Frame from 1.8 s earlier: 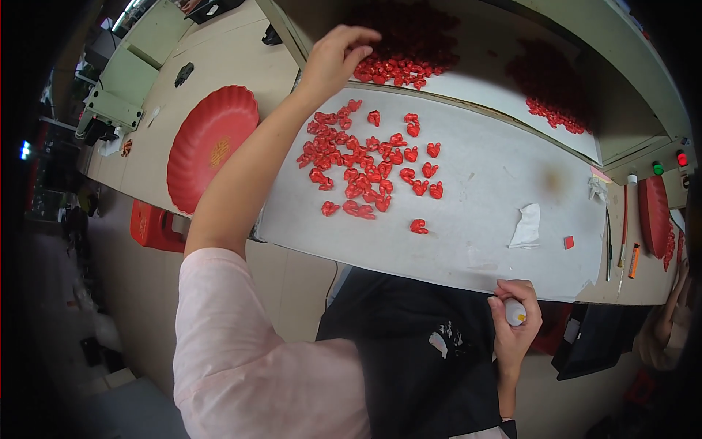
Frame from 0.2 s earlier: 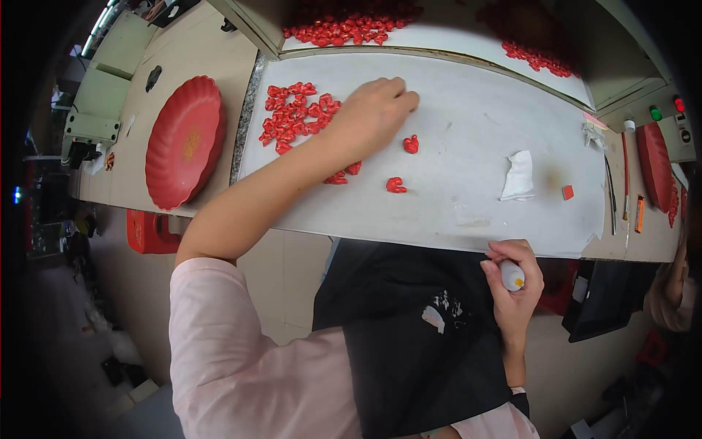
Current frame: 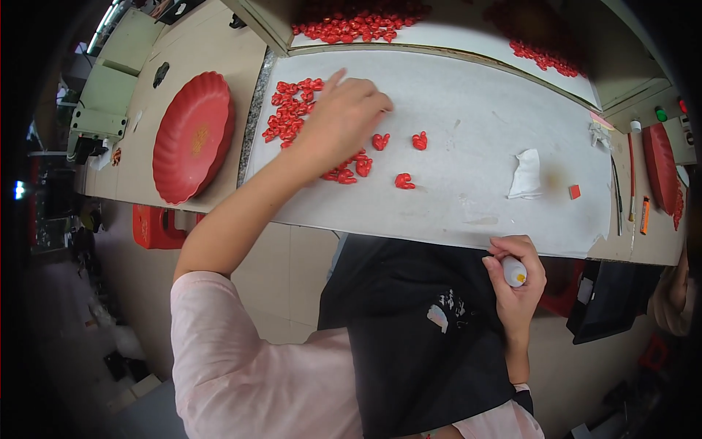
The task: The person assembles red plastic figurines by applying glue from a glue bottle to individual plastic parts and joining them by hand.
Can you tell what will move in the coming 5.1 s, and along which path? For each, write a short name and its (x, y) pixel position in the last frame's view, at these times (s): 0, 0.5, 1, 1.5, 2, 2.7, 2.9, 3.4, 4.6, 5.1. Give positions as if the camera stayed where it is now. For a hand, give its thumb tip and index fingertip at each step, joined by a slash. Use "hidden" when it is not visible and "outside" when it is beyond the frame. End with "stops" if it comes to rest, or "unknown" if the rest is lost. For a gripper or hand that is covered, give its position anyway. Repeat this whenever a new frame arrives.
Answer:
glue bottle with yellow nozzle: (513, 271) (514, 273) (515, 270) (529, 258) (561, 279) (525, 311) (522, 310) stops
red plastic figurine body: (405, 181) (405, 181) (442, 196) (482, 214) (478, 234) (484, 247) stops
left hand: (378, 111)/(383, 108) (391, 143)/(396, 138) (415, 196)/(419, 186) (479, 223)/(490, 205) (474, 238)/(490, 213) (476, 241)/(492, 229) (476, 240)/(492, 228) (476, 242)/(492, 230) (479, 247)/(491, 232) (478, 248)/(491, 233)
right hand: (486, 260)/(496, 244) (487, 261)/(496, 246) (483, 261)/(493, 244) (524, 268)/(544, 236) (552, 294)/(574, 265) (489, 331)/(538, 305) (486, 330)/(537, 306) (483, 327)/(535, 305) stops

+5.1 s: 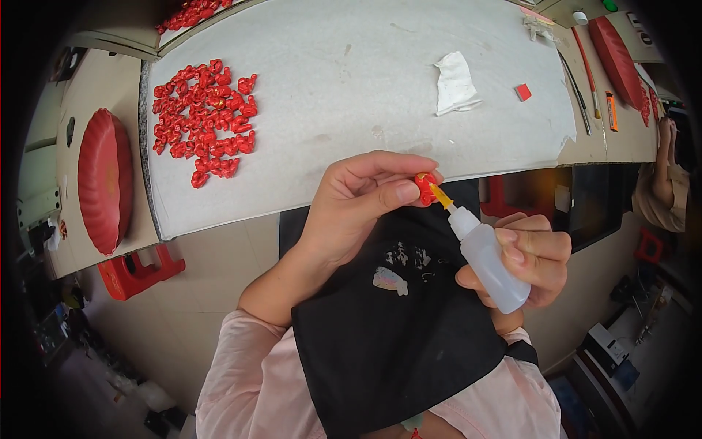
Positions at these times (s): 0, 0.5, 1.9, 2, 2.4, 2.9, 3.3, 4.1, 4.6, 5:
glue bottle with yellow nozzle: (489, 259) (490, 257) (492, 253) (491, 251) (537, 127) outside outside (495, 218) (492, 224) (497, 209)
red plastic figurine body: (426, 188) (425, 186) (424, 184) (423, 182) (390, 155) (358, 143) (351, 129) (431, 182) (429, 184) (435, 188)
left hand: (411, 188)/(424, 163) (411, 187)/(424, 162) (411, 185)/(424, 157) (412, 184)/(425, 157) (372, 157)/(386, 132) (345, 147)/(357, 122) (337, 136)/(344, 109) (419, 190)/(427, 167) (419, 195)/(426, 170) (423, 196)/(429, 174)
right hand: (447, 281)/(508, 253) (448, 279)/(507, 249) (442, 272)/(507, 249) (445, 273)/(508, 245) (504, 129)/(539, 101) outside outside (441, 193)/(457, 177) stops

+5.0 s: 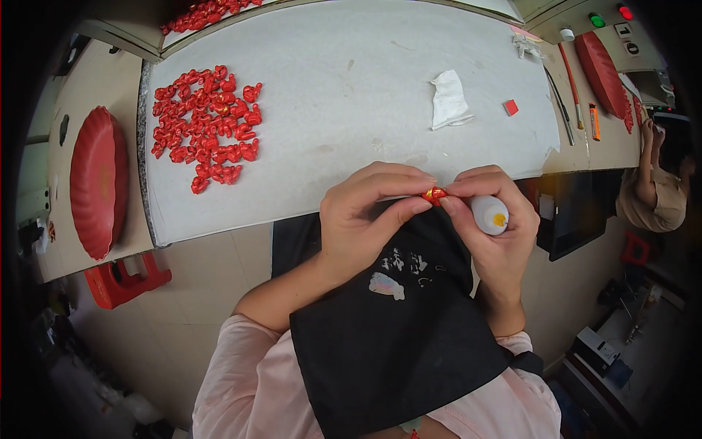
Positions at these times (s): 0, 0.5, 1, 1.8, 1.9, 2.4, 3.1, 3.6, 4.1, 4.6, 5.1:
glue bottle with yellow nozzle: (489, 214) (482, 216) (480, 219) (503, 153) (476, 125) (466, 207) (477, 186) (465, 196) (487, 187) (486, 190) (477, 194)
white tissue: (449, 101) (449, 101) (449, 101) (449, 101) (449, 101) (417, 163) (449, 103) stops
red plastic figurine body: (432, 196) (429, 195) (428, 195) (420, 179) (418, 175) (423, 186) (414, 171) (414, 178) (411, 174) (415, 180) (422, 179)
left hand: (421, 204)/(427, 184) (417, 202)/(427, 185) (419, 203)/(425, 185) (408, 188)/(410, 162) (404, 184)/(406, 162) (403, 183)/(407, 160) (402, 183)/(406, 157) (399, 187)/(404, 169) (382, 167)/(404, 152) (395, 177)/(408, 153) (408, 189)/(413, 168)
right hand: (439, 202)/(454, 189) (440, 201)/(450, 192) (436, 200)/(451, 192) (458, 149)/(468, 130) (463, 126)/(469, 110) (442, 191)/(435, 167) (434, 182)/(443, 164) (425, 194)/(434, 176) (442, 178)/(449, 164) (438, 181)/(446, 169) (435, 193)/(442, 173)

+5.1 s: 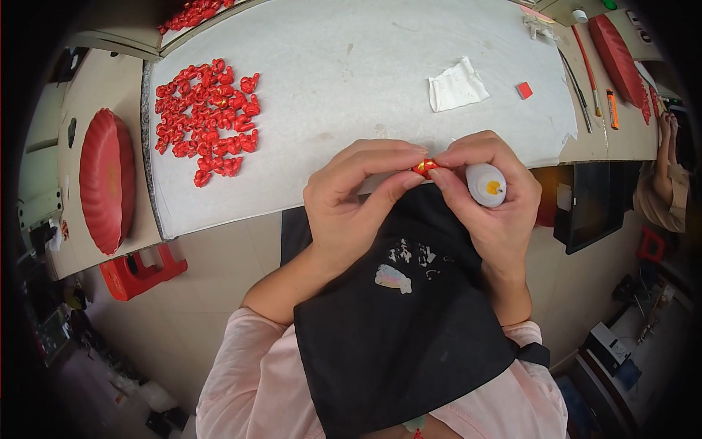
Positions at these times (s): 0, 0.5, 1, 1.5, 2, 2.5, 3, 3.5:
glue bottle with yellow nozzle: (486, 184) (530, 169) (512, 167) (516, 173) (529, 181) (544, 253) (517, 253) (510, 253)
red plastic figurine body: (423, 168) (310, 100) (281, 117) stops
red plastic figurine body: hidden hidden hidden hidden (401, 138) (441, 184) stops
left hand: (411, 178)/(415, 156) (313, 116)/(315, 81) (250, 114)/(276, 85) outside (392, 137)/(407, 112) (428, 179)/(443, 156) stops
right hand: (440, 183)/(447, 161) (484, 155)/(495, 139) (476, 158)/(485, 144) (481, 164)/(493, 146) (520, 191)/(523, 146) (514, 287)/(570, 240) (478, 285)/(535, 244) (469, 283)/(529, 245)

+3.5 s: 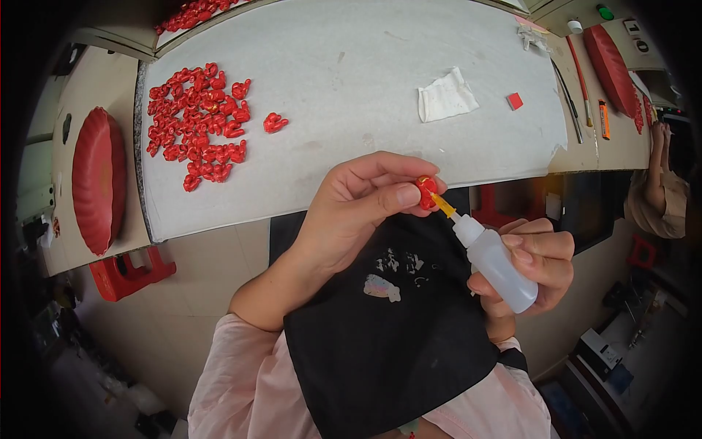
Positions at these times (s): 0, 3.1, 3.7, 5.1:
glue bottle with yellow nozzle: (496, 263) outside (507, 160) (488, 219)
red plastic figurine body: (427, 192) (410, 176) (416, 176) (425, 200)
small red plastic part: hidden hidden (456, 144) (434, 197)
left hand: (411, 189)/(430, 167) (392, 179)/(412, 161) (400, 179)/(416, 157) (416, 205)/(422, 183)
right hand: (454, 292)/(514, 255) outside (463, 146)/(463, 135) (433, 202)/(440, 190)

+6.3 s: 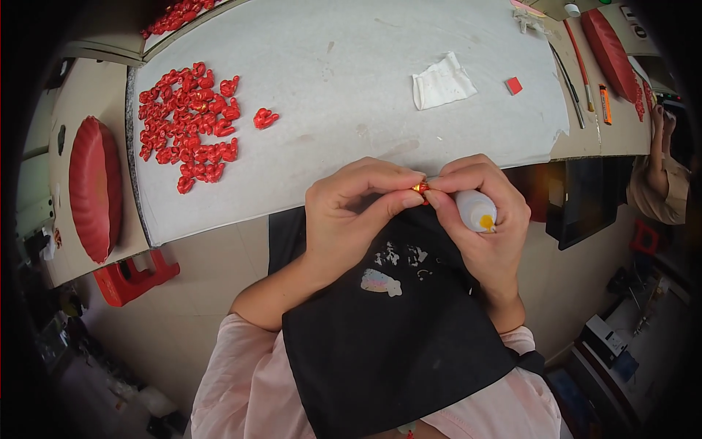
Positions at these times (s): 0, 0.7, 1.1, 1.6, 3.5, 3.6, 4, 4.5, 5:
glue bottle with yellow nozzle: (476, 211) (476, 204) (489, 193) (489, 201) (474, 212) (474, 211) (474, 208) (519, 200) (511, 200)
red plastic figurine body: (419, 191) (421, 187) (420, 180) (423, 179) (419, 185) (420, 185) (420, 183) (431, 180) (428, 179)
left hand: (413, 198)/(417, 181) (406, 194)/(420, 171) (405, 185)/(414, 160) (406, 186)/(415, 159) (406, 193)/(415, 176) (407, 193)/(415, 176) (408, 192)/(416, 175) (407, 178)/(424, 160) (399, 172)/(425, 158)
right hand: (428, 195)/(441, 186) (433, 194)/(445, 183) (439, 184)/(449, 169) (441, 189)/(452, 170) (428, 192)/(441, 183) unknown

